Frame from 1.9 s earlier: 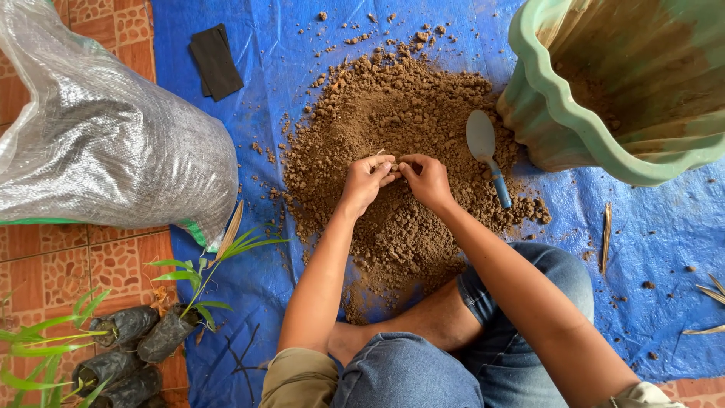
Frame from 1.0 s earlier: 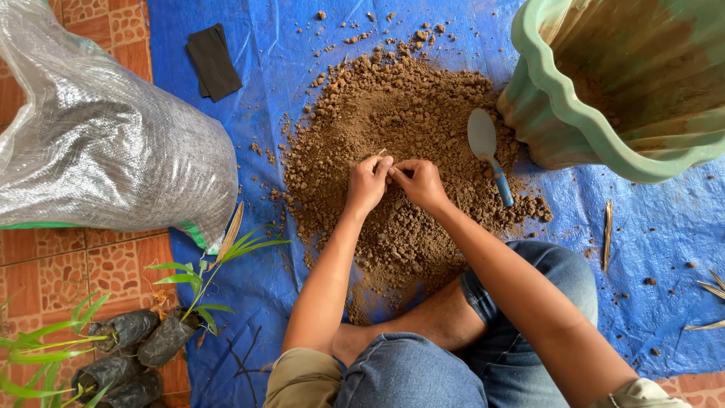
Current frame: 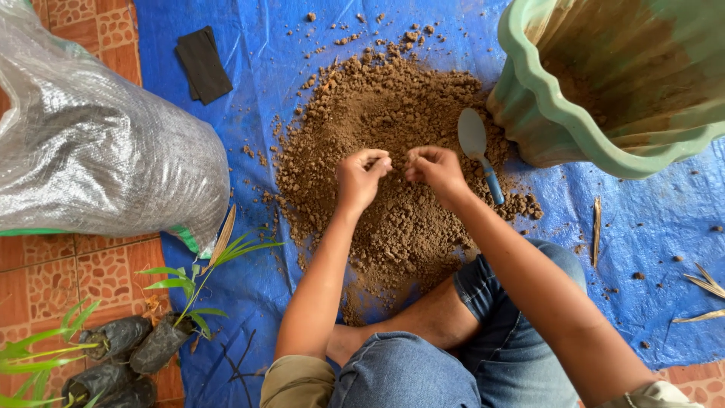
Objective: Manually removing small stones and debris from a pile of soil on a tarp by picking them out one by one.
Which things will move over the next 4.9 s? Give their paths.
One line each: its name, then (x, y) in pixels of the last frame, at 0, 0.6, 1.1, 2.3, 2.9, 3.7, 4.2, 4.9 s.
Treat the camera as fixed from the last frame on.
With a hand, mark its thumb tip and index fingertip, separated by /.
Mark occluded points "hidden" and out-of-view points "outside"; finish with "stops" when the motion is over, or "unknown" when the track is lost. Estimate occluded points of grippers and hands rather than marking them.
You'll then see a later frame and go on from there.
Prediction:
left hand: (389, 159)/(387, 153) (308, 180)/(302, 172) (321, 198)/(301, 182) (301, 206)/(299, 195) (365, 175)/(364, 163) (379, 175)/(386, 164) (374, 176)/(379, 162) (376, 179)/(386, 168)
right hand: (412, 157)/(409, 154) (477, 107)/(467, 101) (614, 69)/(612, 64) (475, 112)/(465, 101) (378, 181)/(376, 177) (383, 170)/(378, 168) (382, 178)/(380, 169) (383, 180)/(381, 179)

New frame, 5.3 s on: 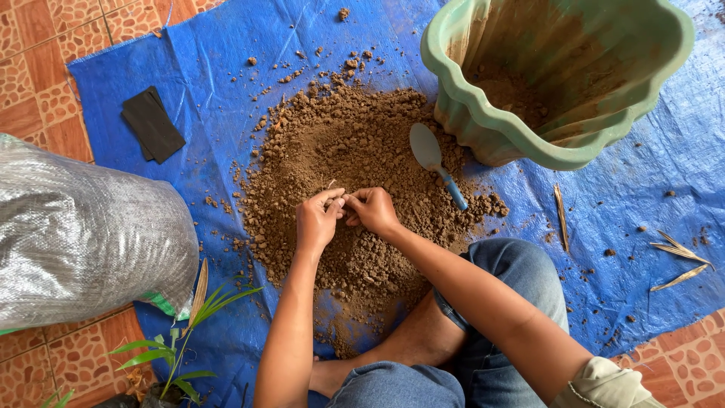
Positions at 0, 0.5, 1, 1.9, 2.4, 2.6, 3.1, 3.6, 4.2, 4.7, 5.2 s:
left hand: (338, 201)/(341, 190) (329, 198)/(326, 196) (337, 195)/(342, 194) (343, 204)/(345, 190) (330, 204)/(332, 190) (330, 197)/(333, 191) (328, 201)/(333, 193) (330, 197)/(332, 193) (344, 204)/(343, 190) stops

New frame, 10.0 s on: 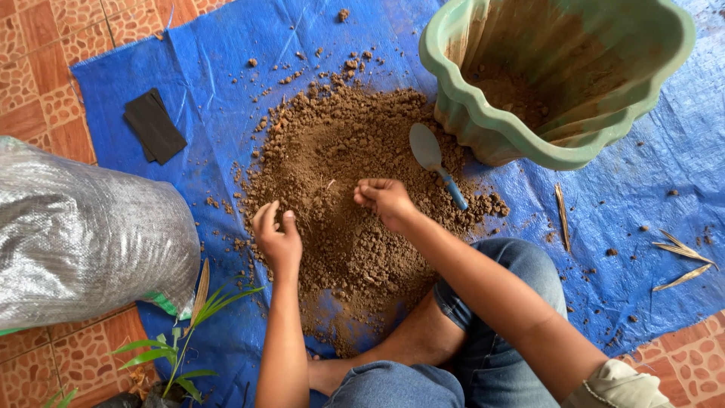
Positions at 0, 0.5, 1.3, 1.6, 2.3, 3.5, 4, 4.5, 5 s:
left hand: (287, 210)/(277, 200) (294, 234)/(270, 222) (295, 226)/(269, 215) (335, 193)/(305, 167) (355, 195)/(336, 172) (329, 223)/(299, 188) (233, 279)/(198, 257) (273, 270)/(241, 252) (366, 209)/(349, 178)
right hand: (362, 185)/(360, 183) (430, 67)/(426, 73) (515, 51)/(519, 28) (376, 151)/(371, 141) (331, 151)/(329, 145) (350, 188)/(346, 183) (403, 171)/(398, 169) (387, 181)/(380, 185) (364, 190)/(361, 185)

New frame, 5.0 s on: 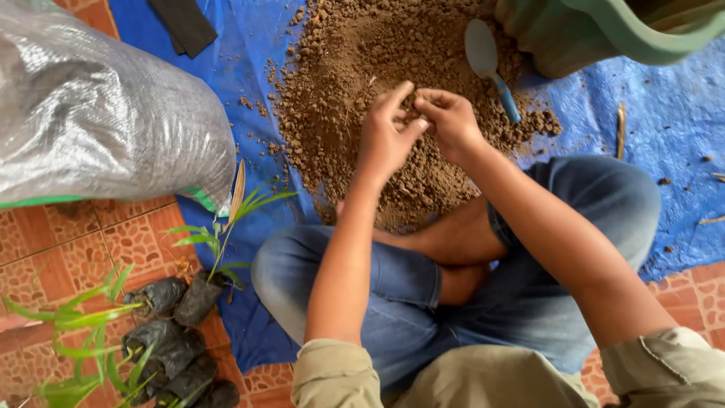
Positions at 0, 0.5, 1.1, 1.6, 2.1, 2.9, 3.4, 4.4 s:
small soil-covered stone: (410, 110) (416, 108) (421, 117) (419, 131) (414, 135) (418, 131) (414, 129) hidden
left hand: (419, 122)/(407, 82) (395, 99)/(397, 92) (414, 114)/(412, 111) (410, 119)/(410, 119) (408, 129)/(404, 116) (411, 119)/(417, 110) (413, 117)/(414, 114) (397, 114)/(400, 112)
right hand: (418, 103)/(415, 98) (429, 96)/(424, 98) (431, 116)/(426, 109) (429, 125)/(426, 119) (421, 131)/(414, 127) (422, 121)/(416, 124) (417, 119)/(414, 122) (437, 117)/(431, 123)

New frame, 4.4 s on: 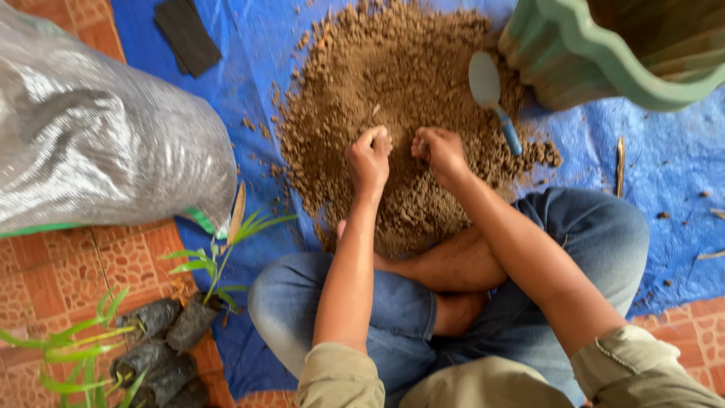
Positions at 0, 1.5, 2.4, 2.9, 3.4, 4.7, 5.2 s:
small soil-covered stone: hidden hidden (404, 144) (402, 142) (397, 151) (409, 129) (415, 132)
left hand: (384, 131)/(387, 129) (393, 144)/(397, 135) (400, 138)/(398, 130) (395, 138)/(398, 129) (393, 134)/(400, 136) (392, 130)/(395, 124) (394, 130)/(392, 119)
right hand: (424, 130)/(418, 135) (424, 135)/(420, 123) (413, 142)/(410, 136) (407, 142)/(406, 135) (401, 147)/(399, 141) (413, 127)/(407, 124) (418, 125)/(414, 126)

